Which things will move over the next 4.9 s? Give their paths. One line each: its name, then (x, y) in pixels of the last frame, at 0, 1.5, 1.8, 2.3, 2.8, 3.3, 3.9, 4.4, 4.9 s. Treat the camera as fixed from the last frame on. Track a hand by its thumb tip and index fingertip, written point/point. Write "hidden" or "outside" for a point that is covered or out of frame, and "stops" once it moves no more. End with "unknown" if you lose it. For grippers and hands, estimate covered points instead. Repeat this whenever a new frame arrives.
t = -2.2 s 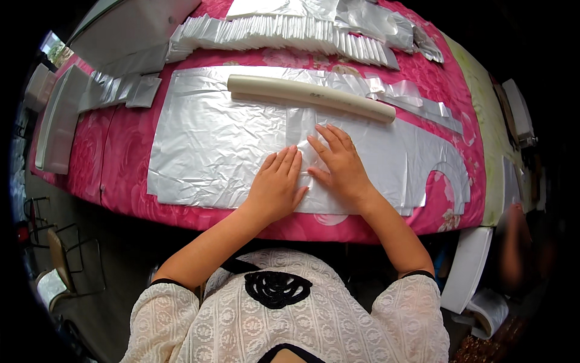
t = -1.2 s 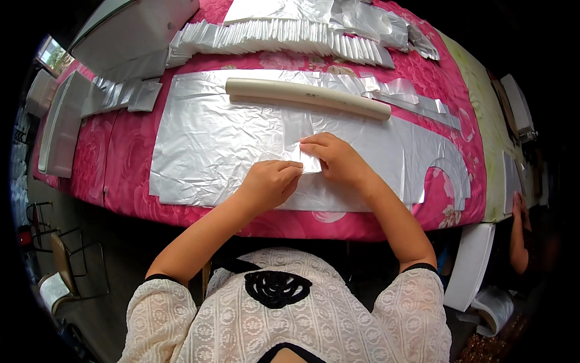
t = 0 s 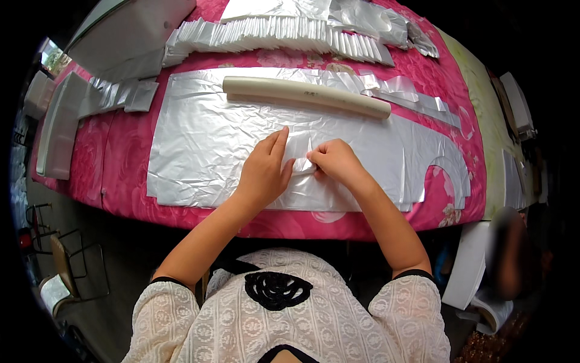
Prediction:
cream plastic pipe: (308, 93) (308, 93) (308, 93) (308, 93) (324, 126) (344, 160) (341, 150) (343, 161) (350, 160)
translucent white plastic sheet: (298, 154) (256, 223) (374, 56) (382, 53) (388, 55) stops
translucent white plastic sheet: hidden (303, 150) (303, 150) (303, 150) (303, 150) (340, 156) (323, 160) (290, 150) (287, 141)
left hand: (291, 161)/(282, 125) (241, 231)/(241, 217) (247, 211)/(248, 187) (249, 207)/(251, 183) (326, 170)/(317, 123) (352, 180)/(354, 141) (296, 161)/(298, 163) (193, 141)/(196, 138) (332, 172)/(338, 138)
right hand: (310, 155)/(314, 167) (265, 208)/(262, 201) (385, 59)/(384, 59) (369, 67)/(372, 55) (359, 174)/(360, 149) (447, 159)/(450, 153) (320, 221)/(331, 202) (341, 239)/(353, 240) (342, 242)/(354, 244)

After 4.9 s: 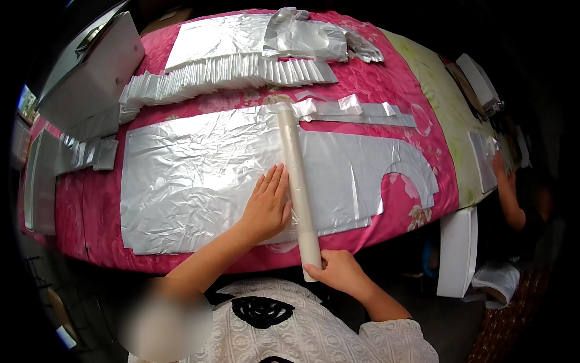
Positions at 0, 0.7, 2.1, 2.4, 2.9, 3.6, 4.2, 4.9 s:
cream plastic pipe: (298, 188) (297, 189) (297, 189) (297, 189) (296, 189) (162, 204) (150, 199) (210, 194)
translucent white plastic sheet: (236, 181) (244, 180) (218, 186) (211, 184) (211, 183) (165, 193) (159, 173) (218, 168)
left hand: (283, 203)/(282, 170) (285, 207)/(281, 174) (200, 214)/(173, 188) (202, 215)/(173, 188) (188, 219)/(157, 192) (161, 262)/(136, 239) (150, 284)/(180, 258) (199, 250)/(221, 254)
right hand: (304, 266)/(320, 266) (355, 85)/(344, 81) (194, 162)/(201, 154) (240, 105)/(246, 111) (310, 220)/(306, 187) (167, 225)/(151, 208) (133, 189)/(142, 173) (189, 184)/(202, 170)

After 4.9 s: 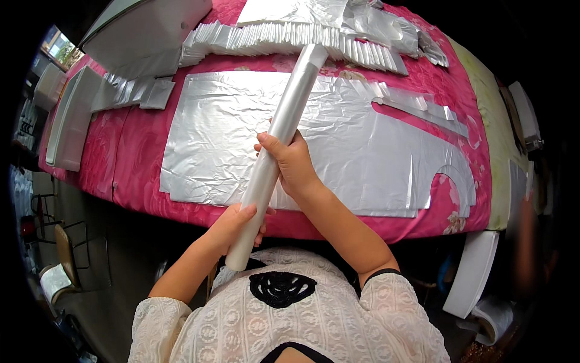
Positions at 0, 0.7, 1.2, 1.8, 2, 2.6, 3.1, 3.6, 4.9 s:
cream plastic pipe: (276, 150) (264, 204) (263, 222) (299, 176) (299, 174) (322, 165) (320, 177) (315, 98) (316, 100)
translucent white plastic sheet: (286, 127) (278, 181) (350, 144) (311, 160) (313, 158) (311, 147) (308, 159) (306, 162) (310, 157)
left hand: (253, 205)/(270, 215) (235, 242)/(252, 256) (211, 276)/(222, 276) (274, 193)/(276, 164) (299, 239)/(312, 199) (311, 255)/(315, 210) (302, 240)/(318, 213) (297, 243)/(316, 224) (311, 201)/(306, 160)
right hand: (260, 134)/(270, 125) (314, 123)/(317, 130) (395, 100)/(394, 104) (337, 100)/(339, 105) (336, 100)/(338, 104) (335, 177)/(335, 155) (333, 188)/(331, 165) (326, 103)/(326, 82) (317, 164)/(321, 170)

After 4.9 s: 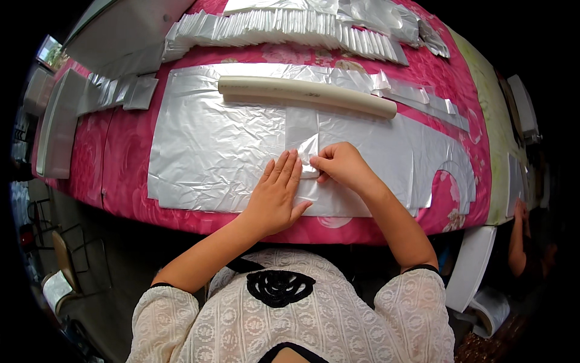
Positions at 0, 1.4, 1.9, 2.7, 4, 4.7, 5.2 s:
cream plastic pipe: (309, 93) (309, 93) (309, 93) (309, 93) (309, 93) (301, 95) (328, 153)
translucent white plastic sheet: (304, 152) (310, 194) (303, 161) (307, 162) (390, 50) (404, 54) (404, 54)
left hand: (306, 201)/(299, 158) (288, 211)/(302, 190) (289, 169)/(274, 138) (324, 195)/(302, 141) (242, 220)/(239, 195) (245, 222)/(238, 195) (313, 196)/(309, 149)
right hand: (311, 162)/(315, 167) (324, 198)/(313, 188) (316, 162)/(321, 175) (323, 179)/(335, 171) (398, 55)/(396, 54) (356, 115)/(356, 90) (337, 214)/(348, 181)

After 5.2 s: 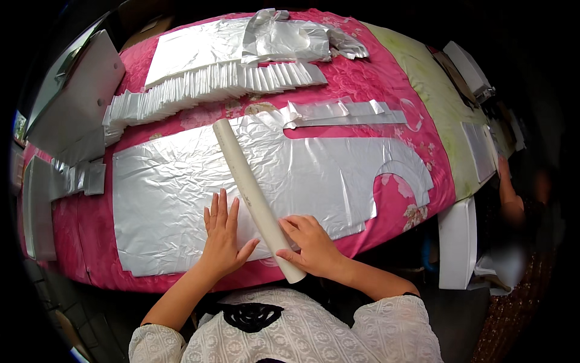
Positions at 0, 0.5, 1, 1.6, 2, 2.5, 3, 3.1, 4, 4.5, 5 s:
cream plastic pipe: (255, 200) (270, 203) (279, 205) (278, 203) (291, 204) (293, 205) (289, 204) (289, 204) (289, 204) (291, 205) (189, 230)
translucent white plastic sheet: (272, 192) (284, 187) (297, 195) (228, 208) (218, 203) (223, 200) (223, 198) (221, 196) (198, 193) (193, 200) (192, 203)
left hand: (256, 241)/(238, 201) (289, 231)/(271, 187) (302, 229)/(292, 192) (161, 219)/(163, 215) (145, 208)/(139, 192) (282, 219)/(275, 187) (284, 221)/(275, 188) (284, 221)/(276, 188) (288, 214)/(279, 186) (264, 224)/(252, 187) (161, 272)/(142, 249)
right hand: (279, 252)/(283, 219) (406, 158)/(409, 151) (346, 184)/(356, 185) (287, 274)/(308, 266) (303, 271)/(314, 265) (301, 275)/(313, 270) (273, 129)/(273, 144) (294, 100)/(285, 104) (144, 243)/(130, 196) (302, 227)/(292, 197) (194, 263)/(176, 243)

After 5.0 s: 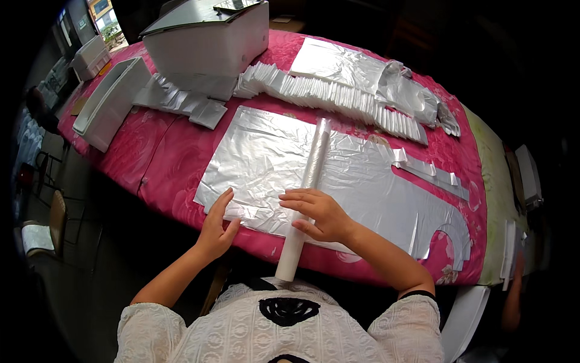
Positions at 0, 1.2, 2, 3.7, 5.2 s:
cream plastic pipe: (305, 198) (249, 174) (291, 176) (266, 233) (333, 203)
translucent white plastic sheet: (304, 181) (259, 151) (304, 148) (282, 212) (334, 193)
left hand: (237, 222)/(232, 193) (233, 259)/(241, 237) (278, 249)/(278, 235) (251, 271)/(251, 265) (312, 270)/(327, 234)
right hand: (292, 226)/(283, 203) (240, 159)/(250, 148) (282, 158)/(289, 153) (316, 168)/(318, 172) (361, 153)/(360, 153)

